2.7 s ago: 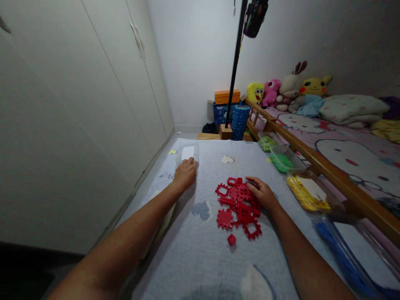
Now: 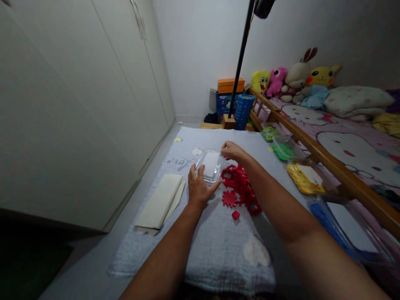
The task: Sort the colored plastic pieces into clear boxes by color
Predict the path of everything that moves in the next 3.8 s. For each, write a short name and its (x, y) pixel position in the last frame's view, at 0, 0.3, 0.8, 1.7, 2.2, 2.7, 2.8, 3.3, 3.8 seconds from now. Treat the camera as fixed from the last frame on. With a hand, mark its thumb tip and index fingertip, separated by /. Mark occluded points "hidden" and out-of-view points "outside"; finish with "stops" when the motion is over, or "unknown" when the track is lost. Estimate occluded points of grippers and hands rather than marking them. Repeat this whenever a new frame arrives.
small red cube: hidden hidden hidden hidden hidden hidden (244, 166) (223, 167) (206, 173)
left hand: (219, 181)/(204, 166) (217, 178)/(204, 167) (221, 179)/(204, 166) (205, 166)/(199, 165) (184, 154)/(188, 163) (192, 160)/(184, 159) (193, 158)/(185, 158) (203, 173)/(199, 167) (202, 173)/(197, 168)
right hand: (221, 155)/(221, 153) (223, 158)/(220, 150) (223, 166)/(220, 148) (213, 182)/(210, 174) (222, 181)/(217, 177) (245, 166)/(241, 162) (242, 166)/(239, 162) (224, 168)/(220, 164) (228, 168)/(223, 165)

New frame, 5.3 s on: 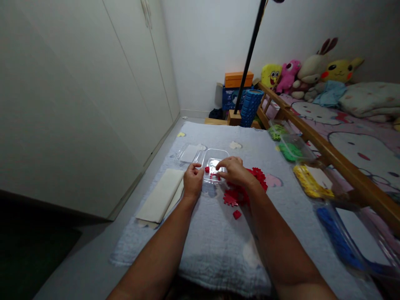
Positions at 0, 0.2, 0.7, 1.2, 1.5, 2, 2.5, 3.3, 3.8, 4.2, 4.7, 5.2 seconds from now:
red open gear frame: hidden (233, 172) (233, 173) (236, 163) (217, 167) (215, 177) (215, 177) hidden hidden hidden hidden hidden
red plastic connector piece: hidden hidden hidden hidden hidden (236, 171) (236, 171) (217, 172) (216, 175) (216, 175) (216, 175) hidden
short red bar: hidden hidden hidden hidden hidden hidden hidden hidden (243, 171) (237, 171) (223, 159) (219, 168)
right hand: (219, 173)/(216, 171) (235, 165)/(232, 163) (235, 172)/(232, 170) (236, 159)/(237, 157) (218, 166)/(216, 166) (236, 161)/(235, 162) (238, 172)/(237, 172) (220, 165)/(218, 166) (246, 170)/(245, 169) (243, 172)/(241, 172) (229, 162)/(228, 162) (238, 158)/(235, 157)

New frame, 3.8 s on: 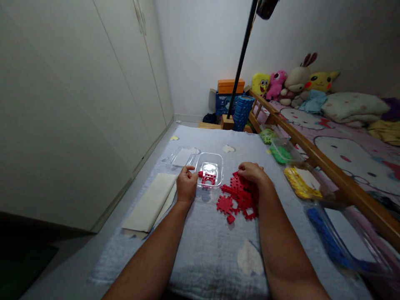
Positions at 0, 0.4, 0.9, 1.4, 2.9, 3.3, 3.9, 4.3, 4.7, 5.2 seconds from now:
short red bar: (236, 174) (230, 174) (217, 162) (212, 172) stops
small red cube: hidden hidden hidden hidden (228, 164) (217, 173) stops
red open gear frame: hidden hidden hidden hidden hidden hidden (249, 177) (249, 177) (251, 174) (247, 167)
right hand: (240, 173)/(238, 172) (236, 176)/(234, 175) (222, 165)/(221, 165) (231, 161)/(228, 160) (233, 168)/(227, 164) (224, 170)/(218, 166) (254, 176)/(249, 171) (248, 180)/(246, 174) (253, 173)/(248, 173) (250, 165)/(246, 163)

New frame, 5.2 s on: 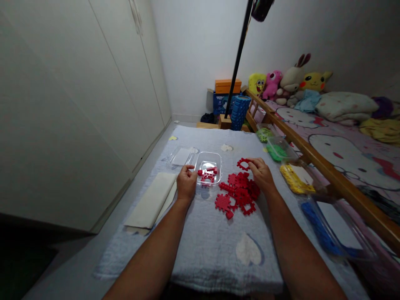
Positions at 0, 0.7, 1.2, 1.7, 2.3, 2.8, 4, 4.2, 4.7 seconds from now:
red open gear frame: (244, 164) (206, 166) (206, 166) (206, 166) (206, 166) (206, 166) hidden hidden hidden
small red cube: hidden (247, 173) (247, 173) (222, 162) (215, 163) stops
red perforated plate: hidden hidden hidden hidden hidden (242, 178) (207, 173) stops
right hand: (247, 162)/(243, 161) (216, 158)/(213, 156) (253, 174)/(248, 170) (224, 164)/(220, 161) (237, 169)/(233, 164) (240, 180)/(238, 177) (209, 169)/(207, 170) (220, 168)/(217, 168) (228, 188)/(229, 186)

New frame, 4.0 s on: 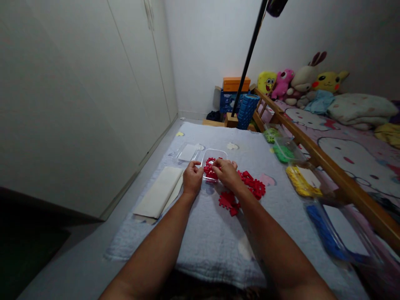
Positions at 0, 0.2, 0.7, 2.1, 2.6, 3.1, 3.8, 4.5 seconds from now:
flat red plastic piece: hidden hidden (236, 183) (213, 164) (213, 167) (213, 167) hidden hidden
red gear: (238, 177) (238, 177) (238, 177) hidden (236, 176) (240, 173) (212, 171) (214, 172)
right hand: (215, 166)/(213, 167) (226, 166)/(223, 165) (233, 186)/(234, 184) (216, 156)/(213, 159) (238, 176)/(237, 169) (242, 173)/(239, 173) (215, 168)/(211, 170) (241, 175)/(242, 174)

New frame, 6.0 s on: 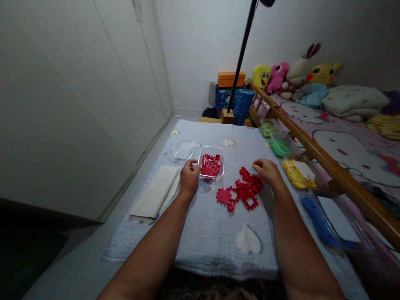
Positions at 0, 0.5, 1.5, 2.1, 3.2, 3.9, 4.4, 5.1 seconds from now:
short red bar: hidden (247, 167) (212, 157) (212, 157) hidden hidden hidden hidden
small red cube: (242, 171) (242, 171) (242, 171) (239, 163) hidden hidden hidden hidden
right hand: (252, 166)/(250, 166) (250, 169)/(248, 169) (240, 159)/(239, 159) (241, 164)/(239, 165) (247, 175)/(248, 172) (241, 177)/(239, 177) (238, 176)/(239, 174) (245, 176)/(243, 175)

